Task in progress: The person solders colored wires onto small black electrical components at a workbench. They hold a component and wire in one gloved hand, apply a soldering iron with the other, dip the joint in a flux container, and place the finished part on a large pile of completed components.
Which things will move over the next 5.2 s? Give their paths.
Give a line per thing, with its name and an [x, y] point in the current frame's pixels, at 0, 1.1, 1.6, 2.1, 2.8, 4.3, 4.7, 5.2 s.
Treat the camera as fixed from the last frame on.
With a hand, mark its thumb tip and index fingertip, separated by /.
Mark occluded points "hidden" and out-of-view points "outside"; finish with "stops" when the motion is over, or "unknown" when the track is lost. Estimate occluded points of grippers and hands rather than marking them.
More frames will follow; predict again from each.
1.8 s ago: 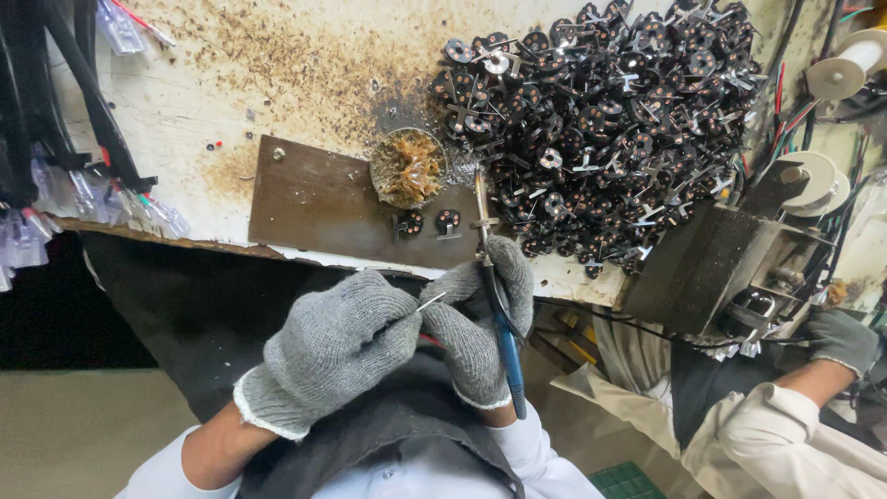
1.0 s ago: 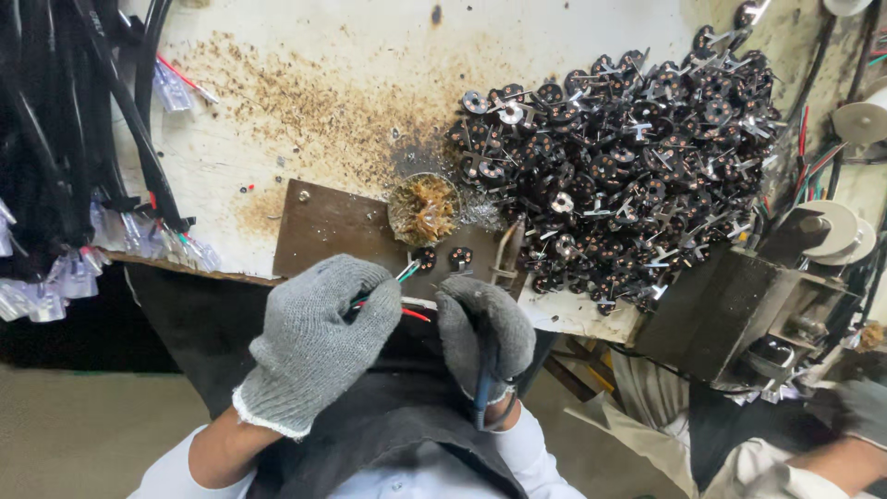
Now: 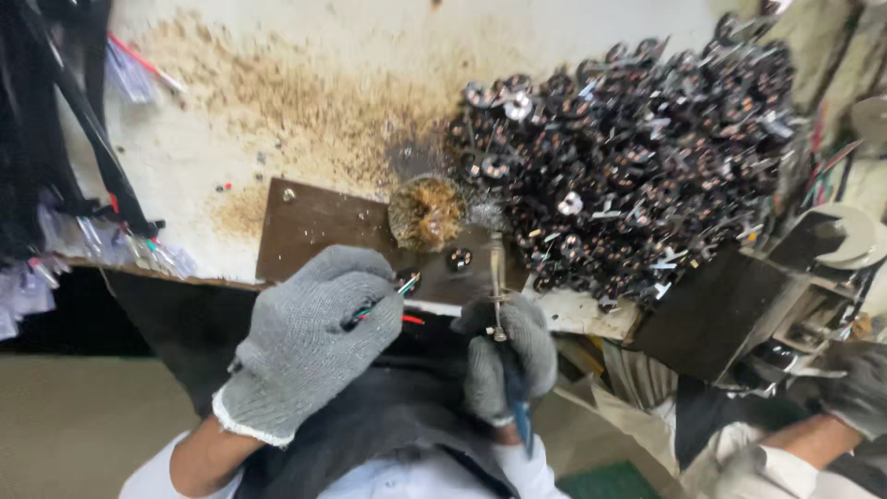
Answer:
blue-handled soldering iron: [504, 347] [476, 369] [494, 361] [494, 359] [491, 358] [460, 360] [611, 385] [486, 348]
black cable with colored wires: [360, 315] [368, 320] [368, 318] [370, 316] [370, 319] [371, 308] [373, 308] [377, 303]
right hand: [471, 358]/[498, 328] [455, 346]/[462, 321] [455, 347]/[459, 325] [459, 339]/[461, 317] [457, 346]/[461, 321] [432, 356]/[438, 335] [592, 371]/[600, 334] [467, 292]/[472, 264]

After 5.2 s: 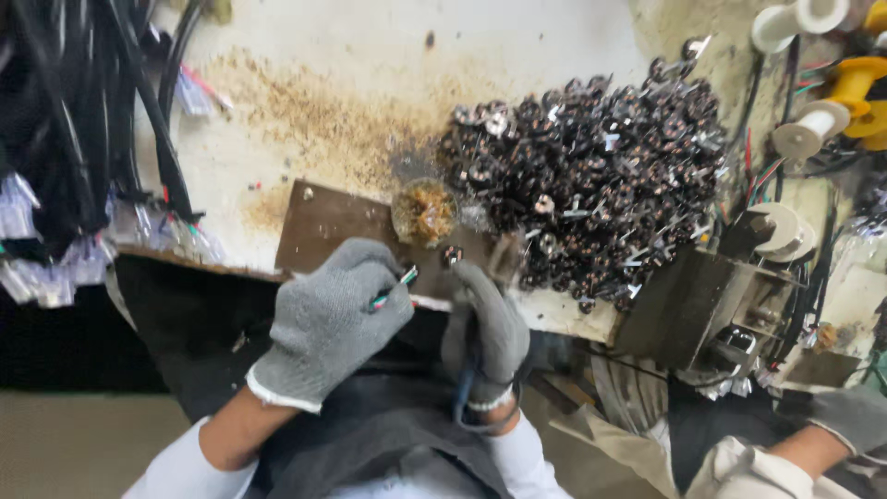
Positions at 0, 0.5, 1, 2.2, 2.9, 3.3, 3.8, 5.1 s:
blue-handled soldering iron: [478, 340] [513, 339] [491, 351] [450, 338] [450, 321] [446, 321] [447, 321] [476, 327]
black cable with colored wires: [380, 299] [389, 309] [417, 334] [377, 321] [374, 283] [369, 298] [368, 298] [381, 306]
round black component with metal tab: [407, 273] [413, 281] [432, 297] [414, 296] [408, 278] [405, 281] stops
left hand: [406, 291]/[389, 291] [411, 324]/[403, 293] [419, 353]/[415, 334] [403, 315]/[392, 310] [391, 277]/[378, 280] [392, 287]/[381, 280] [397, 291]/[380, 284] [402, 300]/[383, 294]
right hand: [459, 289]/[463, 266] [473, 316]/[487, 315] [442, 356]/[481, 334] [444, 326]/[434, 296] [409, 294]/[429, 294] [410, 296]/[423, 297] [412, 297]/[428, 304] [445, 320]/[460, 302]

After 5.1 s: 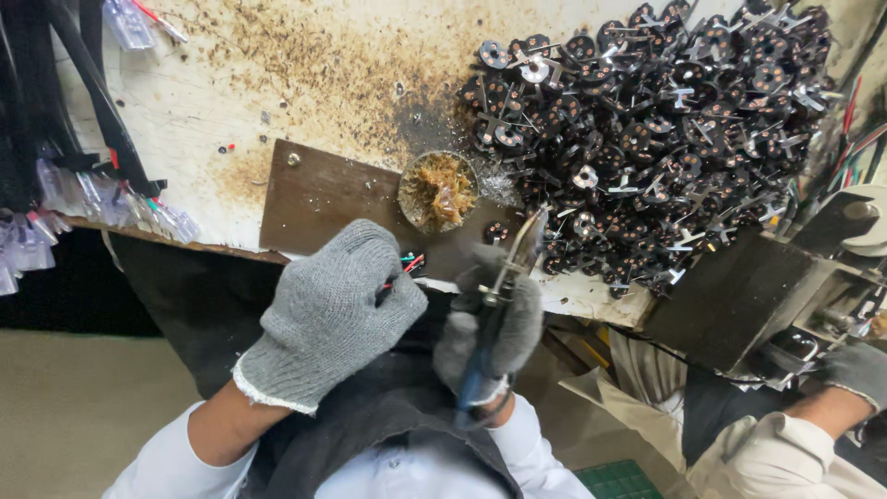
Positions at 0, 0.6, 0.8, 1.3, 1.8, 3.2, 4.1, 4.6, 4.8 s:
blue-handled soldering iron: [493, 312] [504, 351] [494, 357] [493, 351] [506, 366] [568, 338] [516, 322] [555, 321] [507, 291]
black cable with colored wires: [387, 284] [394, 285] [390, 291] [389, 291] [397, 292] [405, 271] [338, 259] [341, 262] [356, 241]
round black component with metal tab: [412, 262] [412, 266] [409, 265] [410, 263] [411, 272] [418, 259] [368, 234] [373, 238] [377, 222]
left hand: [410, 278]/[388, 271] [412, 296]/[384, 280] [416, 293]/[388, 279] [417, 285]/[388, 278] [410, 305]/[387, 293] [410, 279]/[393, 275] [365, 251]/[345, 250] [369, 253]/[352, 247] [371, 242]/[356, 240]
right hand: [458, 302]/[477, 282] [467, 347]/[465, 327] [471, 343]/[468, 327] [438, 360]/[452, 333] [475, 341]/[475, 324] [554, 319]/[538, 293] [472, 274]/[508, 254] [534, 271]/[565, 262] [477, 249]/[499, 242]

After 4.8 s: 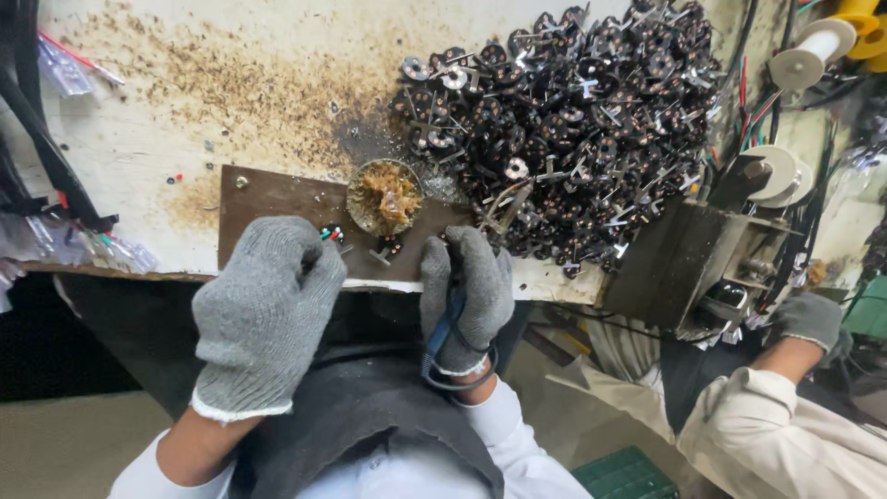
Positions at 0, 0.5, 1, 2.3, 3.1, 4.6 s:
blue-handled soldering iron: [464, 284] [453, 275] [434, 300] [447, 279] [540, 292] [472, 297]
round black component with metal tab: [449, 245] [421, 226] [409, 257] [422, 223] stops
black cable with colored wires: hidden hidden hidden hidden [336, 304] [358, 363]
left hand: [328, 255]/[313, 253] [322, 251]/[307, 248] [323, 255]/[305, 252] [79, 16]/outside [356, 308]/[364, 301] [377, 425]/[397, 312]
right hand: [432, 249]/[450, 240] [437, 235]/[440, 217] [405, 264]/[421, 240] [436, 254]/[453, 223] [493, 284]/[498, 268] [414, 319]/[450, 260]

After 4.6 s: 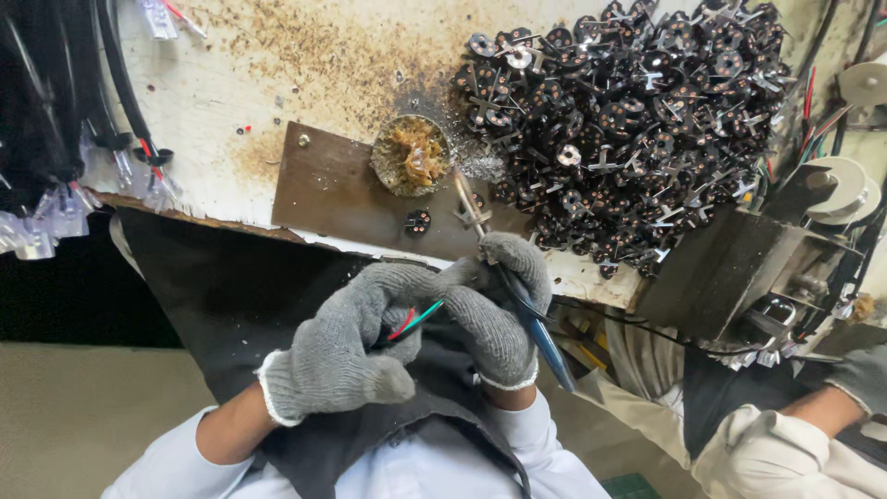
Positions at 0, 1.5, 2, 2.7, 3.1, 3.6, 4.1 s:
blue-handled soldering iron: [510, 284] [509, 283] [498, 281] [542, 274] [502, 272] [500, 274] [454, 271]
black cable with colored wires: [394, 334] [420, 303] [388, 309] [405, 304] [379, 226] [375, 213] [398, 229]
left hand: [413, 391]/[435, 290] [428, 308]/[427, 288] [417, 308]/[416, 281] [400, 301]/[396, 292] [375, 244]/[364, 228] [375, 225]/[366, 221] [389, 250]/[377, 235]
right hand: [451, 299]/[492, 245] [452, 297]/[510, 243] [438, 305]/[495, 236] [482, 263]/[548, 226] [455, 264]/[505, 239] [449, 265]/[496, 244] [416, 245]/[428, 224]

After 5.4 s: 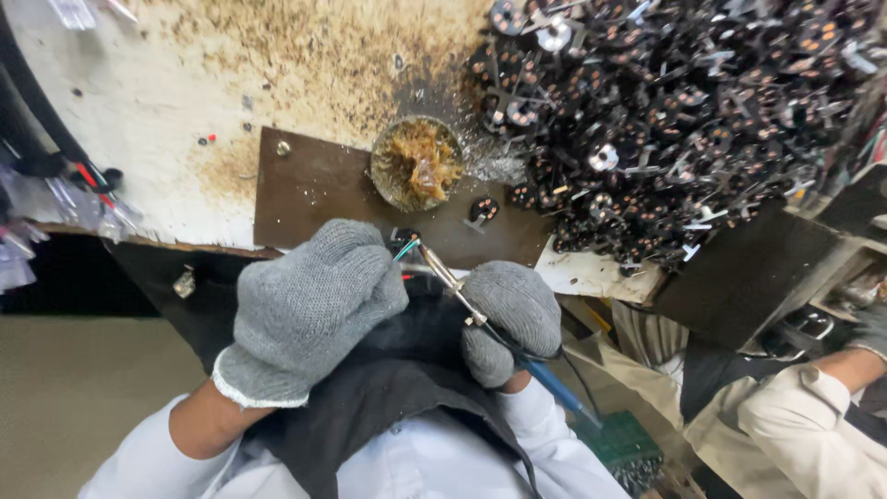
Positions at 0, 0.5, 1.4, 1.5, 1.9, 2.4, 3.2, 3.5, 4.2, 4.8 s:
blue-handled soldering iron: [496, 333] [484, 329] [486, 335] [490, 327] [498, 318] [500, 315] [690, 392] [535, 290] [600, 334] [514, 321]
round black component with metal tab: [405, 241] [405, 241] [405, 241] [405, 241] [405, 241] [405, 241] [405, 241] [405, 241] [400, 241] [439, 297]
black cable with colored wires: [398, 259] [397, 254] [399, 255] [401, 251] [401, 247] [401, 248] [401, 244] [399, 249] [369, 275] [422, 311]
left hand: [401, 279]/[383, 266] [401, 271]/[382, 261] [404, 276]/[385, 262] [410, 281]/[386, 256] [403, 274]/[382, 261] [407, 278]/[387, 258] [408, 268]/[385, 263] [409, 271]/[388, 262] [401, 265]/[373, 253] [409, 315]/[418, 300]
right hand: [461, 317]/[465, 295] [462, 308]/[461, 290] [460, 319]/[466, 293] [458, 315]/[464, 290] [457, 309]/[462, 285] [458, 299]/[462, 279] [576, 305]/[584, 282] [515, 259]/[522, 243] [545, 313]/[528, 289] [453, 306]/[505, 265]

